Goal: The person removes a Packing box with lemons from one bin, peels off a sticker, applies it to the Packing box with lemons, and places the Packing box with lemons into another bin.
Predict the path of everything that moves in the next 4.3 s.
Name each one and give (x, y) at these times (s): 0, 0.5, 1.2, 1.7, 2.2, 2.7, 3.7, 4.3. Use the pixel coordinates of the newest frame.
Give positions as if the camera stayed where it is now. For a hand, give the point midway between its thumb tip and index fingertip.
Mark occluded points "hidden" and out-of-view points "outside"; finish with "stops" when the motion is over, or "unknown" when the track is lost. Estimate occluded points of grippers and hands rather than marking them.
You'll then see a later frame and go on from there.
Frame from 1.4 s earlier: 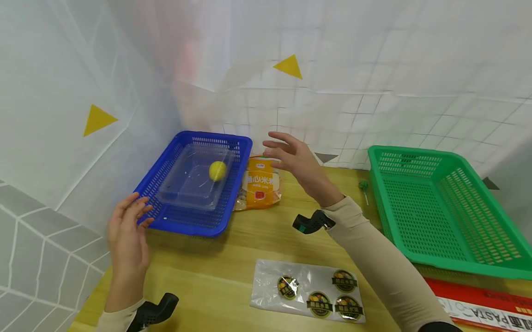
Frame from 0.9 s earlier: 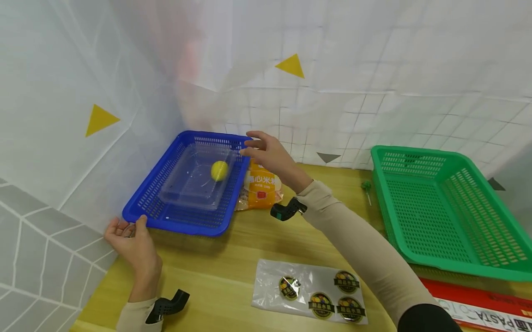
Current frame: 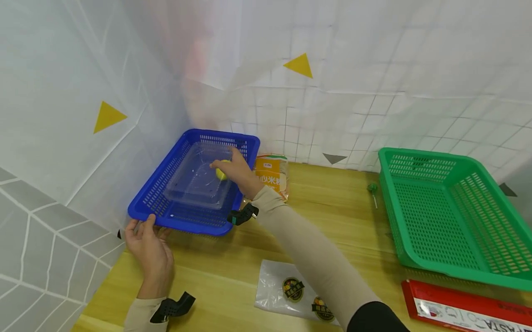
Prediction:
clear plastic box with a lemon: (202, 174) (197, 178) (191, 182) (190, 176) (198, 173) (208, 173) (227, 181) (246, 188)
right hand: (227, 155) (224, 166) (225, 166) (221, 162) (232, 157) (247, 157) (272, 168) (288, 175)

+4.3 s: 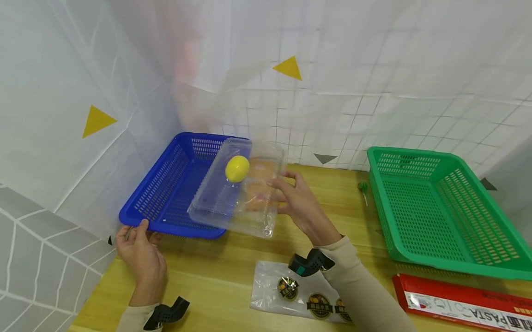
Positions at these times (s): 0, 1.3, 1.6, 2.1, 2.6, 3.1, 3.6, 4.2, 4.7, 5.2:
clear plastic box with a lemon: (239, 187) (282, 206) (292, 211) (302, 219) (302, 221) (302, 221) (306, 223) (313, 222) stops
left hand: (144, 219) (144, 220) (144, 221) (144, 220) (166, 235) (265, 247) (273, 238) (276, 225) (266, 236) (279, 270)
right hand: (280, 176) (323, 199) (331, 206) (339, 216) (340, 218) (346, 192) (353, 209) (355, 227) (361, 230) (300, 283)

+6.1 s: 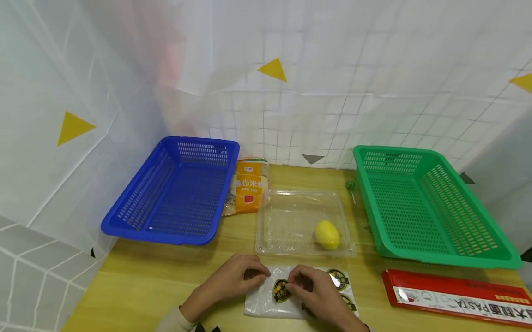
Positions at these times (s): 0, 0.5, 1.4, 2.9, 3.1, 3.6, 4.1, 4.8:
round black and gold sticker: (282, 290) (284, 276) (288, 252) (302, 209) stops
left hand: (273, 278) (274, 271) (282, 257) (299, 210) stops
right hand: (292, 285) (296, 273) (300, 250) (315, 208) (316, 207) (315, 209) stops

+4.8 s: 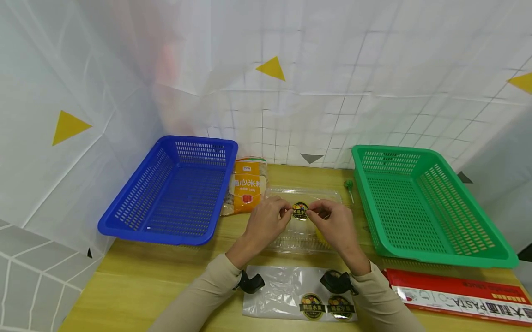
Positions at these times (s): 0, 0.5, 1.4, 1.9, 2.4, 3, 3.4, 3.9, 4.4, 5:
left hand: (297, 212) (297, 212) (302, 211) (303, 211) (304, 211) (296, 209) (278, 204) (269, 206) (271, 206) (270, 202)
right hand: (313, 211) (313, 211) (313, 212) (312, 214) (312, 213) (324, 205) (335, 199) (343, 202) (352, 199) (444, 211)

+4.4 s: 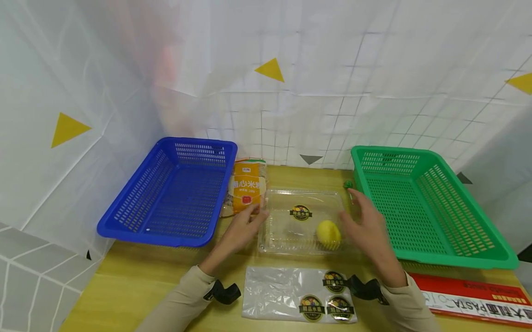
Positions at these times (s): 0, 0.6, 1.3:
right hand: (351, 200) (443, 211) (513, 257)

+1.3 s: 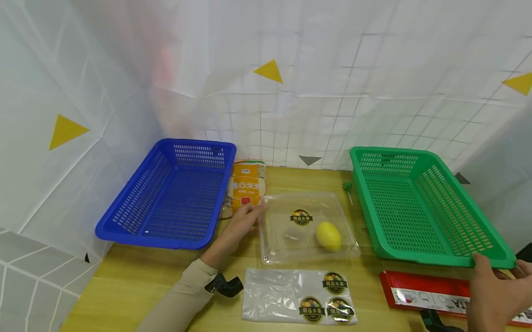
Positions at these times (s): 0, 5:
clear plastic box with a lemon: (307, 228) (418, 211)
left hand: (269, 210) (409, 193)
right hand: (511, 256) (494, 250)

